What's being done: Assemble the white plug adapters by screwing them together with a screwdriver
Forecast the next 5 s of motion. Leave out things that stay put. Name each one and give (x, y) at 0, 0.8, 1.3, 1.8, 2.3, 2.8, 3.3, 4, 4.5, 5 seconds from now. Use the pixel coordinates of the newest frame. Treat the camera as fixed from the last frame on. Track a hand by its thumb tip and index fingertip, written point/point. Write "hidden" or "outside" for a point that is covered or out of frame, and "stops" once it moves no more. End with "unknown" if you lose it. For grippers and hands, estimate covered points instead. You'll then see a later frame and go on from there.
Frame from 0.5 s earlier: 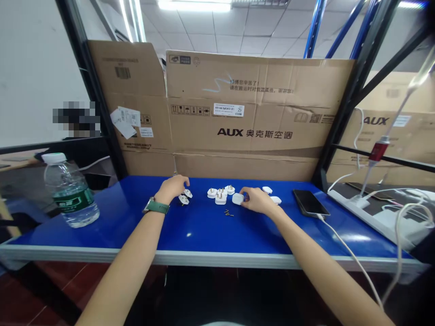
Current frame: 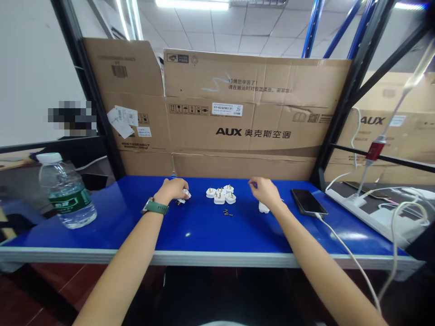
white pronged plug base: (184, 192) (213, 196) (223, 197) (226, 195) (225, 198) (227, 200) (226, 195) (233, 209) (236, 224) (236, 225)
white plug cover: hidden (250, 191) (230, 189) (230, 192) (229, 196) (229, 198) (227, 193) (233, 213) (236, 230) (236, 230)
left hand: (187, 198)/(188, 192) (215, 211)/(217, 194) (226, 210)/(227, 193) (228, 205)/(229, 192) (226, 204)/(233, 194) (227, 202)/(232, 193) (225, 194)/(230, 191) (230, 200)/(216, 214) (229, 205)/(225, 210) (232, 233)/(238, 221)
right hand: (252, 186)/(249, 185) (250, 193)/(248, 188) (235, 190)/(230, 181) unknown

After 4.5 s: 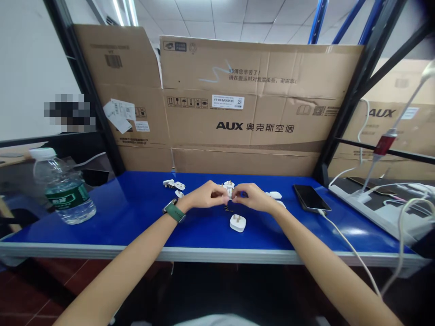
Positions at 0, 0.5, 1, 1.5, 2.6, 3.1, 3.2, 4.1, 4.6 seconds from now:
white pronged plug base: (237, 221) (237, 221) (230, 220) (229, 218) stops
white plug cover: (237, 226) (237, 227) (231, 225) (229, 222) stops
left hand: (230, 202)/(225, 207) (232, 230)/(239, 218) (225, 231)/(232, 218) (226, 230)/(226, 215) (228, 225)/(234, 213) stops
right hand: (234, 202)/(231, 203) (237, 206)/(234, 209) (234, 207)/(230, 204) (230, 216)/(228, 215) (250, 175)/(249, 184) (241, 181)/(245, 189) (239, 182)/(244, 190) (235, 190)/(225, 177) (232, 189)/(228, 186)

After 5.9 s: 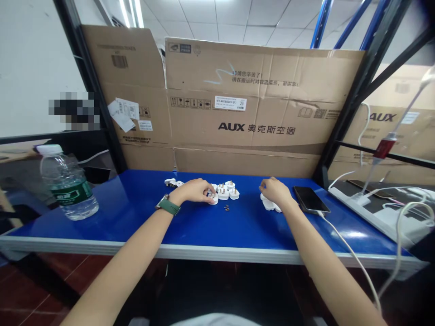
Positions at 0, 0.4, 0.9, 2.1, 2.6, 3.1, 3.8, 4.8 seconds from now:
white pronged plug base: hidden hidden (181, 186) (223, 190) (225, 189) (226, 189) (231, 190) (232, 192)
white plug cover: hidden (259, 195) (251, 192) (237, 185) (237, 188) (232, 186) (236, 188) (237, 191)
left hand: (214, 203)/(214, 196) (220, 195)/(217, 183) (181, 181)/(184, 178) (225, 198)/(227, 187) (225, 195)/(229, 186) (229, 195)/(236, 181) (234, 195)/(237, 184) (231, 193)/(238, 186)
right hand: (262, 187)/(261, 188) (259, 198)/(257, 193) (250, 199)/(248, 185) (236, 191)/(233, 179) (235, 193)/(232, 182) (235, 186)/(235, 183) (237, 183)/(239, 184) (236, 195)/(241, 184)

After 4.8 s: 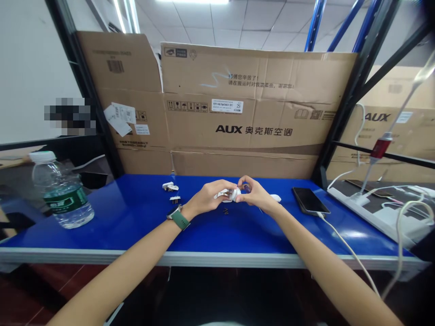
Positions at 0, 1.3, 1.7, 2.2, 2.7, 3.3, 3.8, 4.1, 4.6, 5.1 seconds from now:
white pronged plug base: (230, 195) (233, 191) (233, 192) (229, 191) (232, 190) (229, 220) (220, 221) (221, 221) (228, 219) (224, 218)
white plug cover: (235, 194) (235, 189) (233, 188) (231, 188) (233, 187) (229, 226) (220, 227) (221, 226) (228, 225) (225, 222)
left hand: (230, 196)/(237, 189) (232, 196)/(237, 182) (227, 193)/(232, 186) (227, 192)/(232, 186) (232, 193)/(233, 188) (222, 229)/(230, 218) (217, 228)/(226, 215) (220, 229)/(226, 220) (229, 230)/(233, 219) (226, 228)/(229, 217)
right hand: (234, 198)/(239, 187) (237, 187)/(230, 186) (238, 193)/(231, 186) (235, 194)/(229, 185) (237, 191)/(232, 192) (230, 209)/(231, 211) (231, 209)/(226, 211) (232, 206)/(229, 208) (236, 200)/(231, 199) (245, 215)/(229, 221)

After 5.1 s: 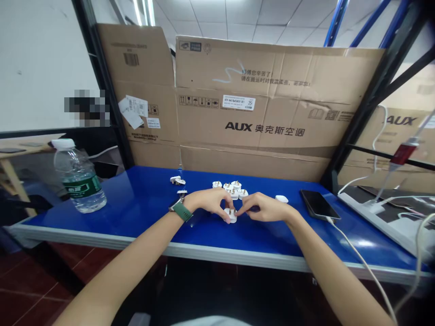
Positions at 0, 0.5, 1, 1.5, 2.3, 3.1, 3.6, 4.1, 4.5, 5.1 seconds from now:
white pronged plug base: (230, 215) (230, 214) (229, 212) (232, 200) (238, 190) (238, 203) (243, 218) (242, 218) (238, 215) (237, 214)
white plug cover: (230, 219) (230, 219) (228, 217) (233, 204) (238, 186) (238, 206) (243, 222) (242, 223) (239, 220) (237, 218)
left hand: (232, 225)/(235, 214) (232, 225)/(235, 215) (228, 222)/(233, 213) (232, 210)/(236, 201) (239, 198)/(239, 187) (235, 208)/(230, 207) (241, 227)/(239, 216) (244, 227)/(240, 214) (240, 222)/(236, 211) (239, 223)/(235, 210)
right hand: (252, 213)/(236, 218) (250, 217)/(236, 224) (251, 207)/(240, 214) (245, 197)/(239, 194) (246, 190)/(239, 184) (249, 203)/(242, 202) (256, 217)/(246, 218) (249, 205)/(243, 206) (245, 208)/(239, 206) (241, 211)/(237, 211)

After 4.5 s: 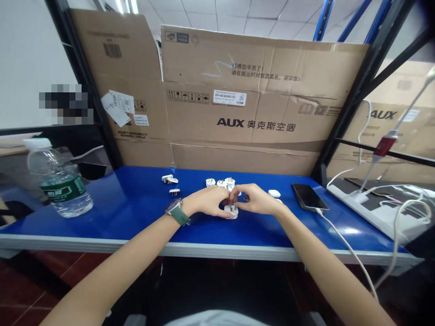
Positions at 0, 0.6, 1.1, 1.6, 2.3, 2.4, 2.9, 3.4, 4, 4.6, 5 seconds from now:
left hand: (233, 218)/(229, 207) (232, 218)/(228, 206) (232, 219)/(227, 207) (232, 219)/(226, 206) (227, 225)/(227, 212) stops
right hand: (237, 204)/(232, 202) (234, 207)/(230, 207) (232, 209)/(230, 210) (233, 203)/(230, 202) (247, 175)/(249, 186) (248, 175)/(248, 187) (245, 178)/(246, 189) (244, 177)/(245, 188) (244, 176)/(245, 187) (241, 180)/(241, 189) (231, 184)/(235, 183)

